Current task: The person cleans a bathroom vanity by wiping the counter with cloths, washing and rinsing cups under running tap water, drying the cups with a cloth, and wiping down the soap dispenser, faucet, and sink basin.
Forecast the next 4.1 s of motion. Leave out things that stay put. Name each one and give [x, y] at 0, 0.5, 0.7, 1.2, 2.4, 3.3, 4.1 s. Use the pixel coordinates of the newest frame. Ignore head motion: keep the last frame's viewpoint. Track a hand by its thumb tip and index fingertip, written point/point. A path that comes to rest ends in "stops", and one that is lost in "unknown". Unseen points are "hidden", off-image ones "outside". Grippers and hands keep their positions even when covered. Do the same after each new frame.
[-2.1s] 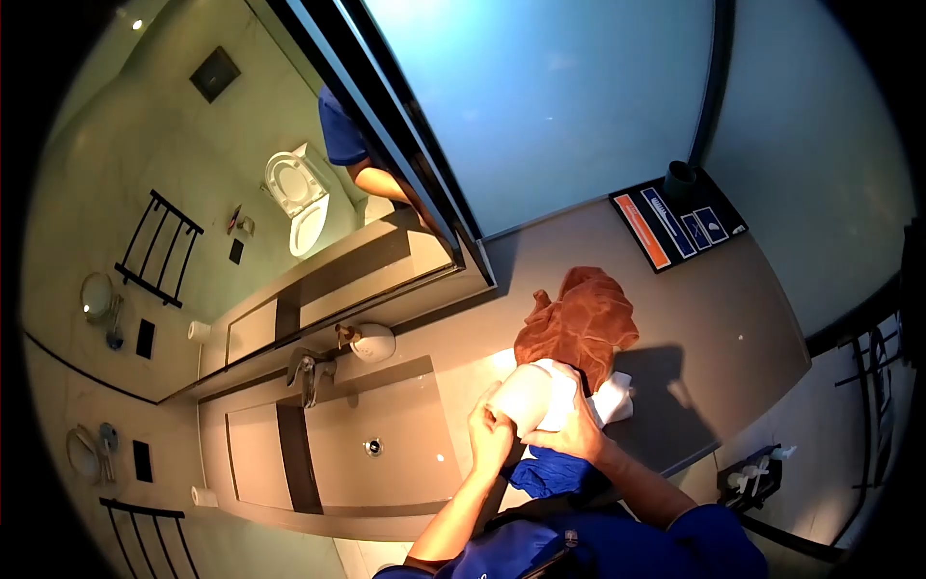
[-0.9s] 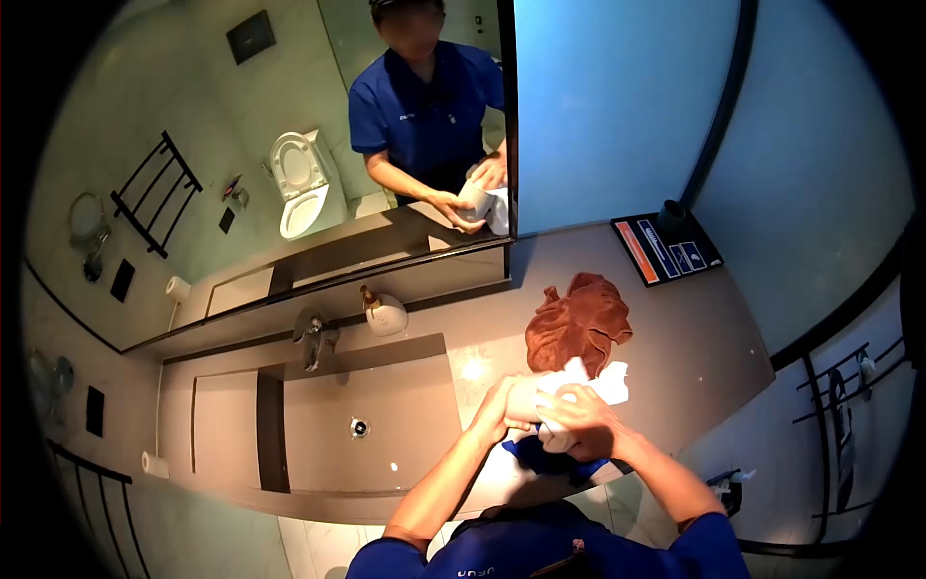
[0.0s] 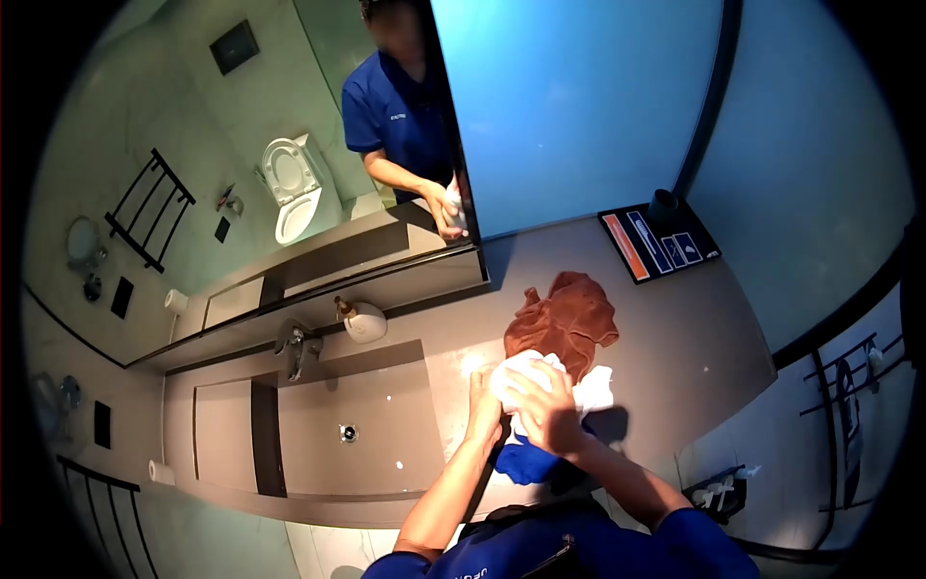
beige ceramic cup: [512, 388] [554, 375] [593, 343] [693, 204] [683, 201] stops
white cloth: [541, 379] [577, 364] [579, 390] [569, 377] [560, 397] [589, 362] [478, 359]
brown towel: [564, 321] [564, 321] [564, 321] [564, 321] [552, 321] [581, 293] [581, 293]
blue cloth: [530, 462] [530, 462] [530, 462] [530, 462] [534, 453] [520, 458] [500, 457]
left hand: [486, 365]/[494, 364] [510, 351]/[537, 345] [539, 327]/[562, 325] [572, 362]/[565, 350] [600, 446]/[569, 431] [535, 476]/[532, 454] [528, 455]/[518, 433]
right hand: [522, 406]/[512, 388] [600, 397]/[606, 327] [601, 375]/[608, 307] [687, 211]/[699, 188] [557, 312]/[559, 294] [587, 395]/[577, 357] [477, 390]/[455, 367]

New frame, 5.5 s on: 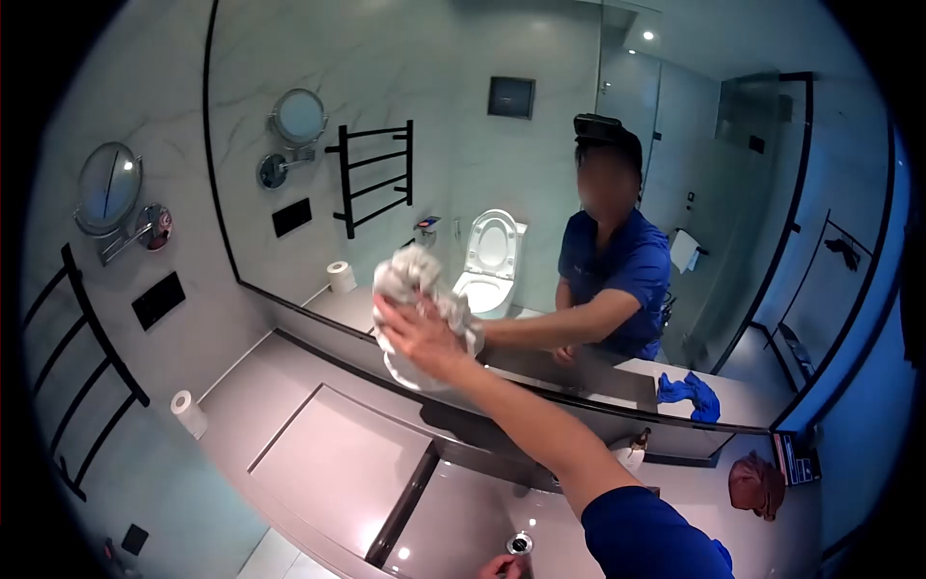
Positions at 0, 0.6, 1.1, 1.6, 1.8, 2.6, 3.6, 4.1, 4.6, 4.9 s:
white cloth: [420, 333] [722, 419] [565, 460] [564, 481] [560, 487] [593, 478] [542, 451] [570, 495] [674, 479] [657, 488]
white soap dispenser with gold pump: [629, 457] [629, 457] [629, 457] [629, 457] [629, 457] [629, 457] [629, 457] [629, 457] [614, 459] [626, 497]
left hand: [519, 564]/[521, 561] [504, 564]/[503, 561] [515, 528]/[519, 528] [545, 487]/[535, 466] [539, 486]/[536, 472] [568, 498]/[563, 495] [536, 439]/[530, 439] [562, 516]/[558, 503] [621, 471]/[608, 448] [612, 522]/[628, 486]
right hand: [405, 340]/[386, 326] [715, 428]/[725, 408] [575, 453]/[576, 430] [562, 512]/[567, 484] [560, 506]/[570, 481] [617, 460]/[606, 455] [579, 452]/[584, 434] [568, 504]/[591, 480] [691, 467]/[693, 454] [656, 487]/[648, 462]

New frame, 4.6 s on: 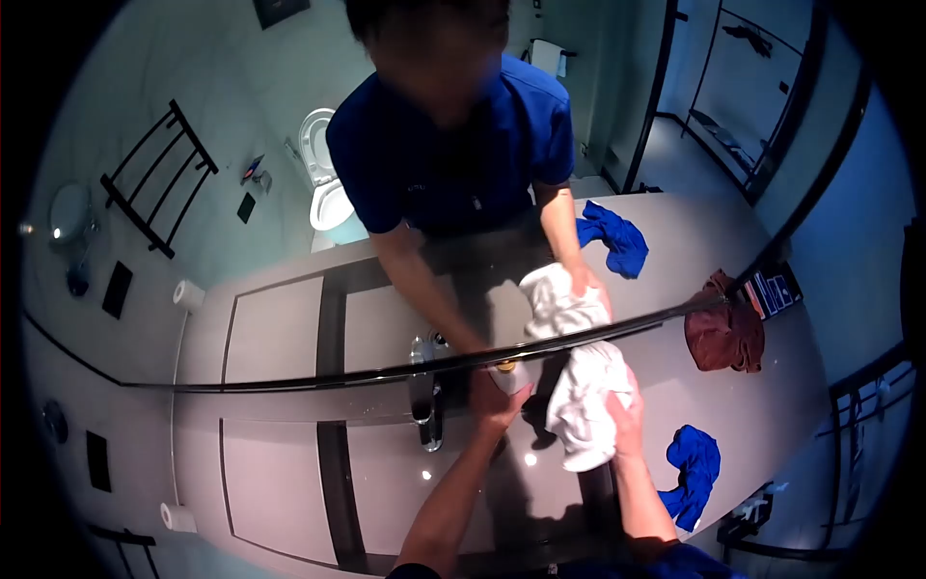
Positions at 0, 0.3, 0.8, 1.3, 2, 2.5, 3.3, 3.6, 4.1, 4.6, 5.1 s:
white cloth: [590, 404] [565, 427] [542, 513] [547, 377] [603, 475] [697, 380] [726, 418] stops
blue cloth: [692, 473] [692, 473] [692, 473] [692, 473] [692, 473] [692, 473] [672, 454] [630, 468] [350, 493] [400, 439] [423, 406]
white soap dispenser with gold pump: [508, 378] [529, 444] [532, 490] [473, 499] [511, 384] [521, 369] stops
left hand: [528, 384]/[498, 360] [528, 470]/[531, 422] [557, 506]/[516, 467] [507, 510]/[444, 485] [538, 391]/[486, 370] [549, 358]/[481, 365] [649, 498]/[652, 480] [606, 483]/[605, 478] [320, 476]/[298, 468] [408, 408]/[401, 388] [419, 428]/[417, 408]
right hand: [606, 394]/[611, 360] [558, 438]/[536, 403] [560, 479]/[538, 477] [517, 391]/[511, 367] [622, 454]/[615, 426] [720, 365]/[722, 348] [663, 478]/[667, 448] [643, 447]/[636, 439] [380, 492]/[371, 488] [423, 450]/[419, 447] [479, 384]/[479, 375]

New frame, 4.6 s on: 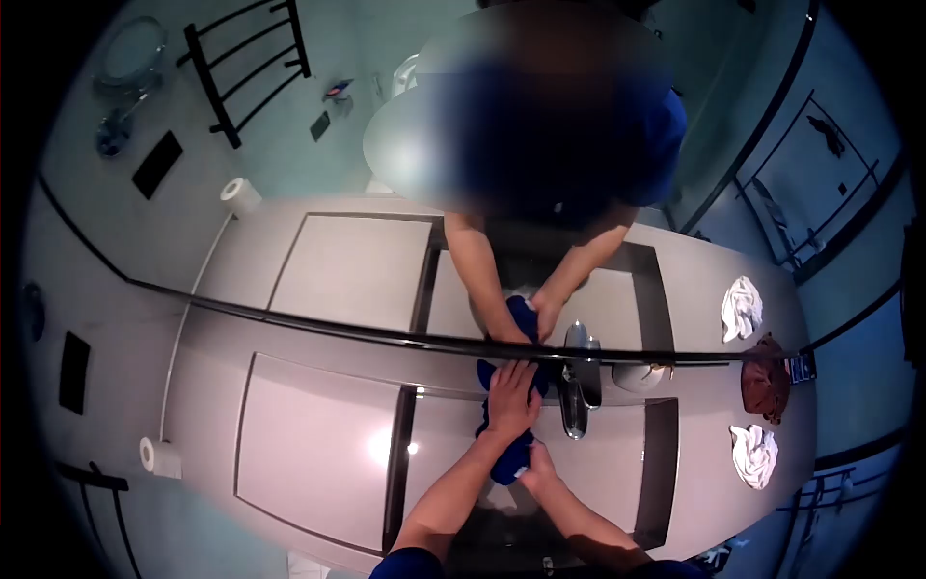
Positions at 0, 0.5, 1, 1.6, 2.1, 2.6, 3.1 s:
blue cloth: [508, 420] [557, 389] [453, 429] [623, 415] [552, 434] [544, 464] [530, 530]
left hand: [534, 390]/[534, 367] [540, 412]/[544, 391] [399, 397]/[406, 394] [576, 407]/[573, 402] [445, 449]/[442, 415] [442, 479]/[443, 478] [466, 532]/[475, 512]
right hand: [518, 435]/[513, 430] [614, 378]/[618, 370] [478, 433]/[481, 422] [658, 406]/[659, 399] [633, 452]/[634, 426] [622, 486]/[615, 479] [577, 528]/[572, 518]

